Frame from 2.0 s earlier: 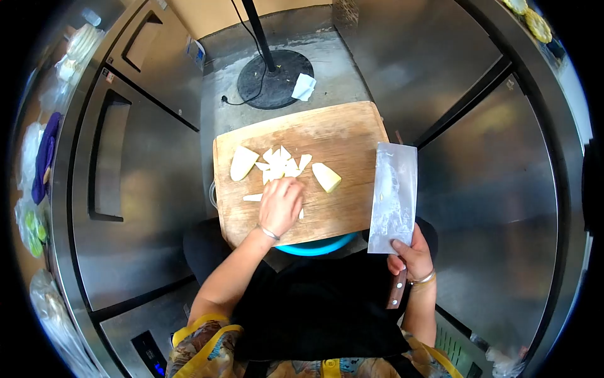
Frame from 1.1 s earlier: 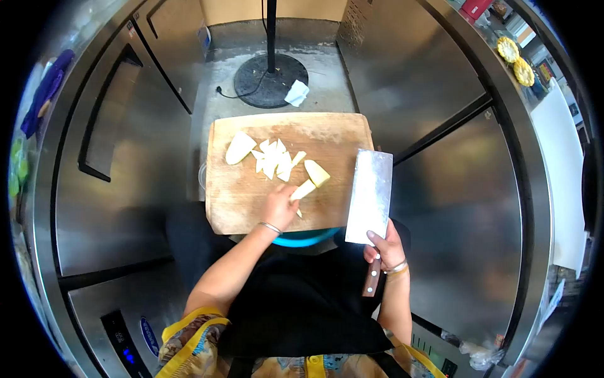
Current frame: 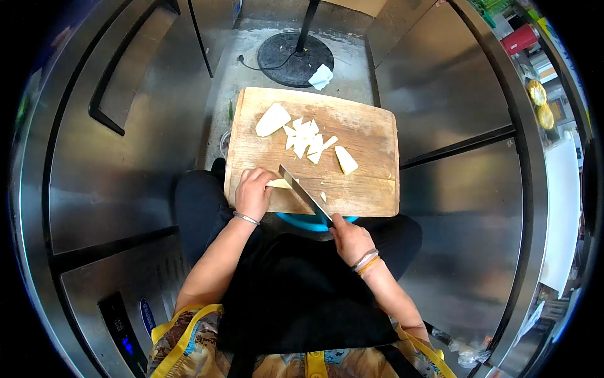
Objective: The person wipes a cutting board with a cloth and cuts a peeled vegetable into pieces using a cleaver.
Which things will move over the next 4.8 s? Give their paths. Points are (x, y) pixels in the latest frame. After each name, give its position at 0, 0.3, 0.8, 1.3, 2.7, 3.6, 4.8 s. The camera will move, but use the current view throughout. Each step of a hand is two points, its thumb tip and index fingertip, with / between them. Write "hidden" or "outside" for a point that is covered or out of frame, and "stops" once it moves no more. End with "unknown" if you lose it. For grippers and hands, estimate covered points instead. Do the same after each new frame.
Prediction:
steel cleaver with wooden handle: (311, 201) (308, 199) (307, 195) (313, 198) (297, 195) (312, 208) (388, 207)
left hand: (270, 188)/(273, 179) (270, 188)/(274, 180) (270, 187)/(276, 179) (276, 191)/(276, 184) (277, 195)/(275, 192) (268, 187)/(269, 179) outside
right hand: (333, 230)/(337, 224) (335, 231)/(337, 225) (338, 228)/(335, 219) (346, 230)/(344, 220) (316, 234)/(320, 223) (326, 242)/(332, 235) (384, 229)/(389, 220)

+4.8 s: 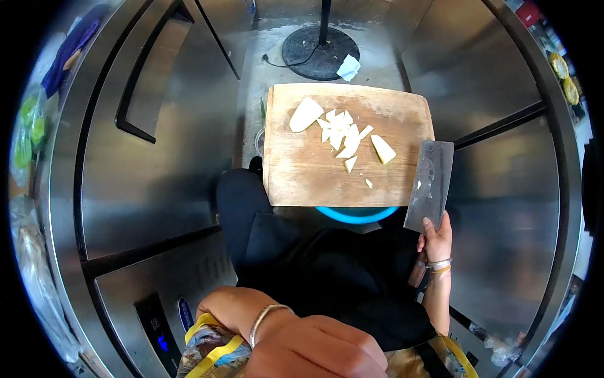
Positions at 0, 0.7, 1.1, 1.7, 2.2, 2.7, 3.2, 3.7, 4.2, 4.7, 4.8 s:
steel cleaver with wooden handle: (428, 196) (440, 185) (450, 194) (435, 193) (381, 166) (360, 178) (349, 178) (337, 180) (335, 179) (337, 177) (347, 176)
peeled vegetable wedge: (383, 149) (383, 149) (383, 146) (341, 125) (293, 156) (320, 174) (323, 174) (322, 176) (323, 176) (321, 183) (319, 186)
left hand: outside (377, 188)/(380, 185) (399, 160)/(409, 149) (349, 130)/(358, 116) (289, 146)/(293, 137) (321, 168)/(317, 157) (318, 180)/(313, 162) (317, 176)/(309, 163) (318, 177)/(310, 164) (315, 187)/(312, 176) (312, 192)/(310, 182)
right hand: (425, 219)/(429, 209) (443, 211)/(441, 196) (450, 223)/(450, 207) (431, 221)/(434, 203) (403, 183)/(400, 176) (379, 209)/(381, 199) (365, 213)/(370, 206) (360, 212)/(364, 208) (362, 216)/(362, 207) (360, 209)/(362, 192) (365, 213)/(371, 197)

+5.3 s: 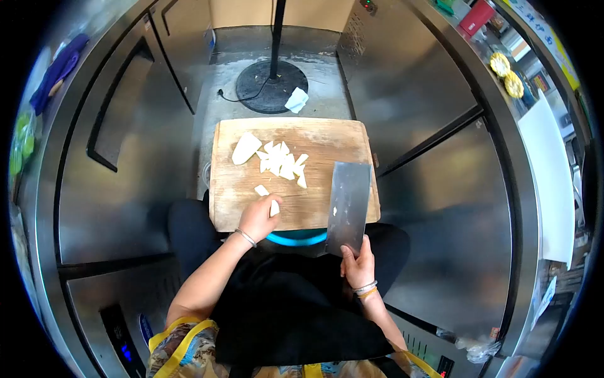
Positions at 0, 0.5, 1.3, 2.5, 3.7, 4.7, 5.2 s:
steel cleaver with wooden handle: (348, 217) (336, 220) (315, 218) (310, 218) (323, 222) (303, 220) (302, 215)
peeled vegetable wedge: (274, 207) (294, 206) (296, 205) (289, 209) (301, 177) hidden hidden
tapered peeled vegetable slice: (262, 192) (262, 192) (262, 192) (262, 192) (262, 192) (269, 203) (271, 203)
left hand: (280, 215)/(278, 206) (290, 216)/(291, 207) (285, 208)/(290, 205) (285, 214)/(283, 209) (297, 185)/(299, 180) (266, 211)/(261, 202) (266, 207)/(263, 201)
right hand: (343, 246)/(350, 239) (342, 250)/(349, 242) (344, 246)/(342, 239) (323, 248)/(328, 238) (330, 245)/(336, 235) (313, 251)/(320, 244) (311, 248)/(318, 241)

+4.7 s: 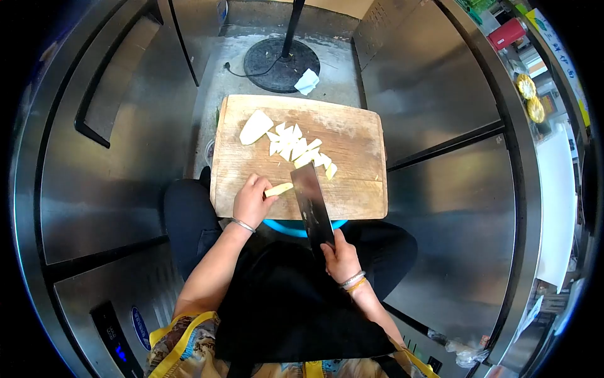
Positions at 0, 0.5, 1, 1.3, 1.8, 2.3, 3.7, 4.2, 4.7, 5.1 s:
steel cleaver with wooden handle: (313, 212) (313, 207) (310, 206) (315, 206) (294, 204) (288, 202) (283, 199) (305, 206) (317, 216) (324, 216)
tapered peeled vegetable slice: (277, 190) (280, 191) (270, 183) (269, 191) (269, 192) (271, 191) (268, 190) (261, 191) (268, 190) hidden
left hand: (273, 198)/(269, 189) (274, 194)/(271, 188) (260, 180)/(265, 176) (264, 192)/(270, 183) (264, 197)/(264, 188) (261, 195)/(263, 189) (264, 196)/(262, 192) (261, 196)/(256, 190) (264, 198)/(264, 190) outside
right hand: (321, 246)/(329, 238) (319, 243)/(327, 236) (321, 238)/(327, 233) (322, 242)/(331, 236) (315, 239)/(320, 233) (322, 237)/(318, 227) (295, 234)/(303, 223) (317, 240)/(324, 229) (327, 248)/(333, 233) (330, 247)/(333, 236)

